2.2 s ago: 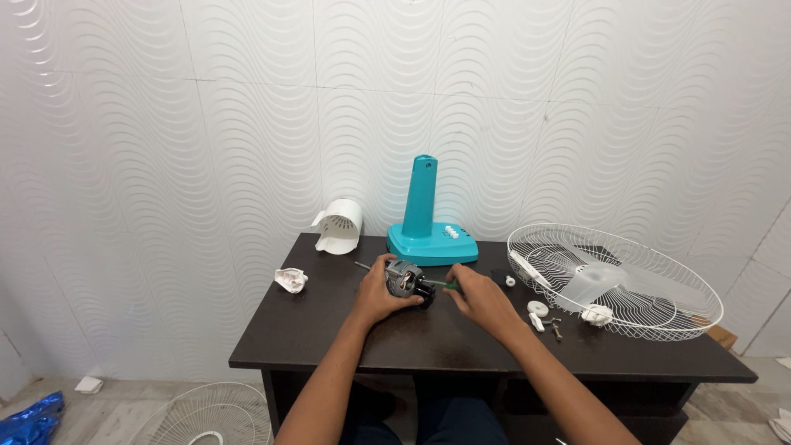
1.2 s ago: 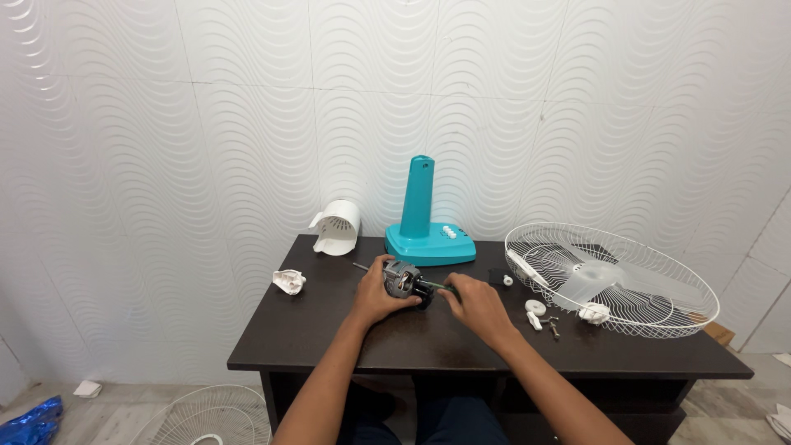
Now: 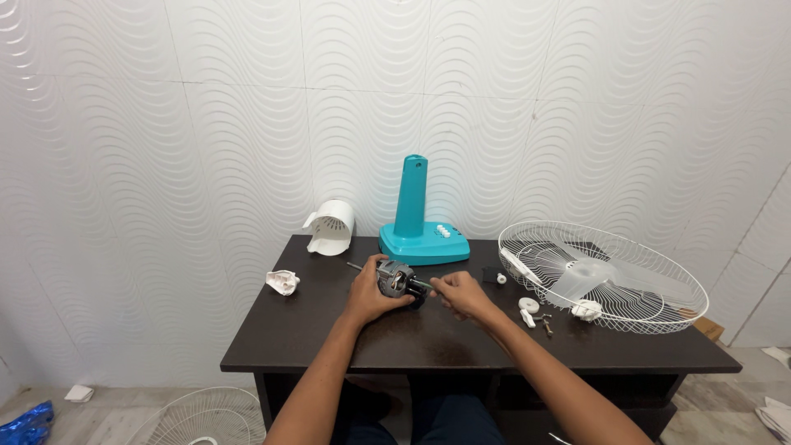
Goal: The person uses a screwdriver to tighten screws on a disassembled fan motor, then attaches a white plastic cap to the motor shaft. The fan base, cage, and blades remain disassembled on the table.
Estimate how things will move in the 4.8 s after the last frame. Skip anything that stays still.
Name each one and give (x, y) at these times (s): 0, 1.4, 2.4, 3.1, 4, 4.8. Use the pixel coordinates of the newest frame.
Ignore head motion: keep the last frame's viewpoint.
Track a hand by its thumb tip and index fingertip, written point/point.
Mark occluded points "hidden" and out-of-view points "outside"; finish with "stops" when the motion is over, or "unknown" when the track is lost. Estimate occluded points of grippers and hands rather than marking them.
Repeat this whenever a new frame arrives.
left hand: (411, 301)/(384, 257) (412, 303)/(386, 259) (412, 299)/(386, 255) (405, 296)/(378, 256) (408, 299)/(382, 253) (397, 300)/(372, 244)
right hand: (431, 280)/(435, 297) (431, 292)/(438, 288) (427, 286)/(434, 282) (419, 283)/(427, 281) (428, 294)/(437, 288) (419, 298)/(418, 280)

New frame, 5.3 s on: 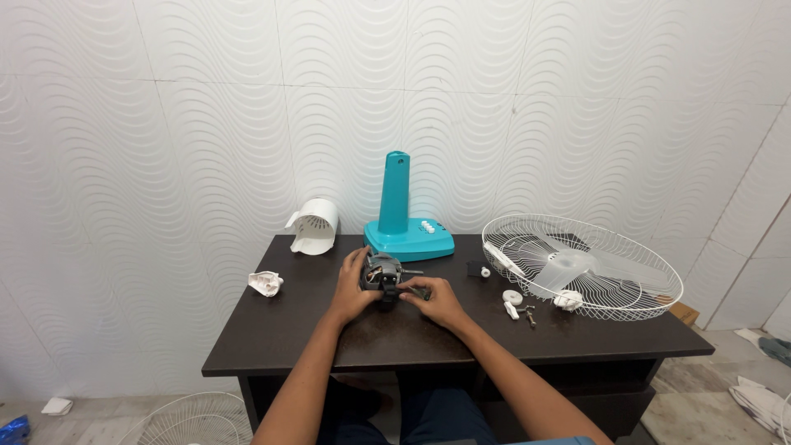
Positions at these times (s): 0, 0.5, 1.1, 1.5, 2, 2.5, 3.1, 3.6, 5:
grey metal fan motor: (383, 274) (380, 272) (380, 273) (376, 274) (364, 266) (364, 266) (376, 271) stops
green-handled screwdriver: (418, 290) (430, 278) (442, 287) stops
round white plastic cap: (512, 297) (512, 297) (512, 297) (512, 297) (512, 297) (507, 295) hidden hidden (465, 302)
small black part with white knob: (481, 271) (481, 271) (481, 271) (470, 267) (455, 270) stops
left hand: (378, 297)/(366, 248) (371, 282)/(365, 247) (387, 297)/(376, 250) (383, 296)/(373, 251) (376, 287)/(356, 246) (375, 289)/(355, 247) (392, 295)/(363, 243) stops
right hand: (400, 297)/(398, 286) (436, 289)/(434, 274) (473, 278)/(479, 264) (470, 281)/(466, 274) (459, 270)/(460, 265) (497, 303)/(508, 290) (493, 306)/(498, 293) (500, 300)/(502, 283) (472, 298)/(477, 297)

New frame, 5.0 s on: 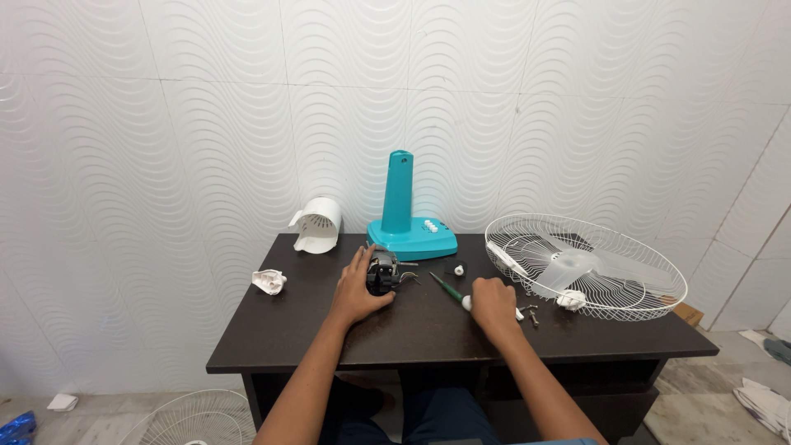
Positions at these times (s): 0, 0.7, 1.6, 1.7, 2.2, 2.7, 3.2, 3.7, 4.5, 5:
round white plastic cap: (467, 302) (450, 306) (450, 306) (450, 306) (450, 306) (448, 304) (437, 311) (403, 282) (389, 270) (394, 273)
left hand: (391, 298)/(371, 244) (393, 298)/(372, 245) (392, 299)/(373, 247) (392, 298)/(373, 246) (391, 298)/(372, 244) (399, 302)/(377, 245) (404, 296)/(382, 243) (407, 299)/(403, 268) (390, 273)/(383, 265) (388, 272)/(385, 265)
right hand: (474, 298)/(479, 297) (536, 301)/(532, 287) (518, 291)/(519, 290) (517, 291)/(518, 289) (442, 287)/(435, 279) (451, 303)/(453, 289) (445, 312)/(443, 303) (411, 283)/(401, 271) (413, 278)/(409, 278) (412, 281)/(403, 275)

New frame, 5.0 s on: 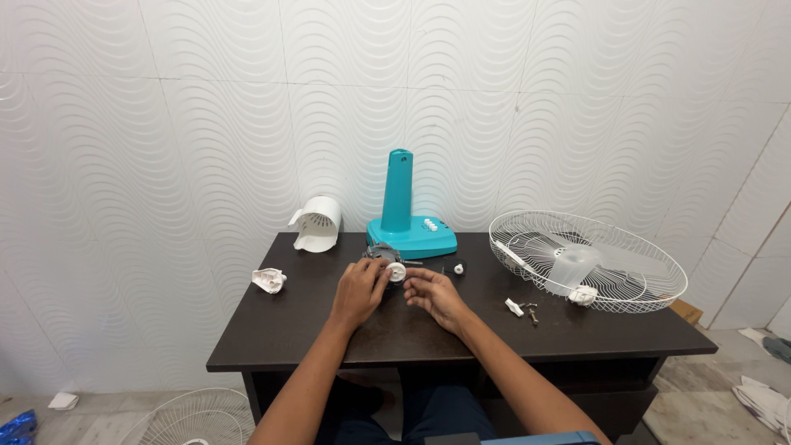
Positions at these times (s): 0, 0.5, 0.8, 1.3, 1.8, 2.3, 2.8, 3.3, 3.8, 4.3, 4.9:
grey metal fan motor: (383, 257) (383, 257) (385, 268) (387, 268) (386, 268) (381, 268) (380, 266) (387, 264) (399, 264) stops
round white plastic cap: (395, 272) (412, 270) (424, 266) (422, 270) (417, 272) (414, 273) (398, 282) (401, 277) (393, 282) (394, 282) (387, 281)
teal fan base: (403, 222) (403, 222) (403, 222) (403, 222) (403, 222) (421, 223) (428, 224) stops
left hand: (389, 271)/(386, 264) (384, 276)/(388, 254) (374, 293)/(386, 252) (390, 293)/(386, 251) (390, 295)/(381, 252) (369, 296)/(380, 251) (349, 278)/(360, 251) (359, 276)/(367, 256) (384, 287)/(382, 263) (388, 289)/(384, 264) (393, 285)/(384, 258)
right hand: (413, 280)/(404, 274) (416, 271)/(411, 276) (429, 268)/(422, 271) (428, 271)/(422, 273) (422, 271)/(417, 275) (419, 274)/(414, 275) (404, 282)/(399, 284) (405, 278)/(400, 275) (395, 294)/(396, 284) (396, 296)/(396, 287) (401, 297)/(395, 287)

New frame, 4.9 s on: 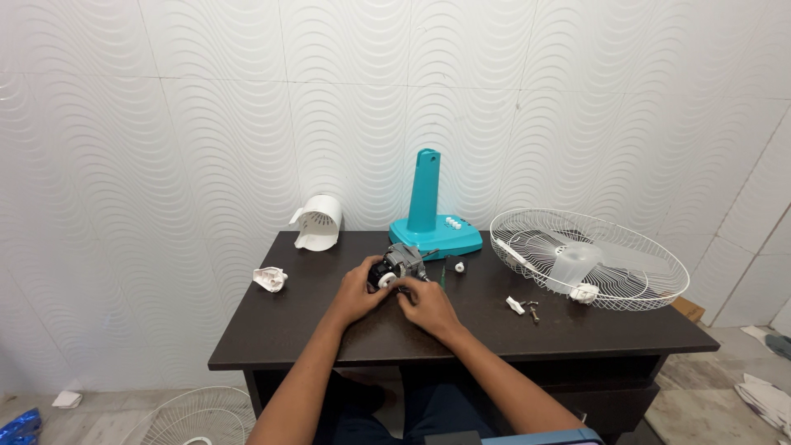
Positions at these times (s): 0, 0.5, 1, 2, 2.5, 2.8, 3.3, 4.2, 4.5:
grey metal fan motor: (399, 265) (397, 263) (394, 262) (393, 261) (392, 261) (393, 261) (394, 263) (382, 263) (379, 260)
green-handled screwdriver: (442, 278) (442, 278) (442, 278) (442, 278) (442, 278) (442, 278) hidden hidden (417, 258)
round white plastic cap: (387, 281) (384, 278) (383, 280) (382, 282) (381, 281) (381, 280) (381, 280) (369, 282) (368, 277)
left hand: (392, 285)/(384, 257) (388, 283)/(388, 258) (385, 287)/(385, 262) (392, 292)/(388, 269) (388, 287)/(387, 270) (388, 287)/(388, 271) (387, 287)/(386, 271) (373, 284)/(373, 272) (374, 281)/(373, 268)
right hand: (401, 297)/(395, 286) (406, 287)/(402, 287) (403, 291)/(395, 271) (392, 283)/(392, 262) (390, 283)/(392, 262) (391, 282)/(393, 268) (429, 278)/(440, 269) (432, 290)/(437, 277) (426, 270)/(426, 258)

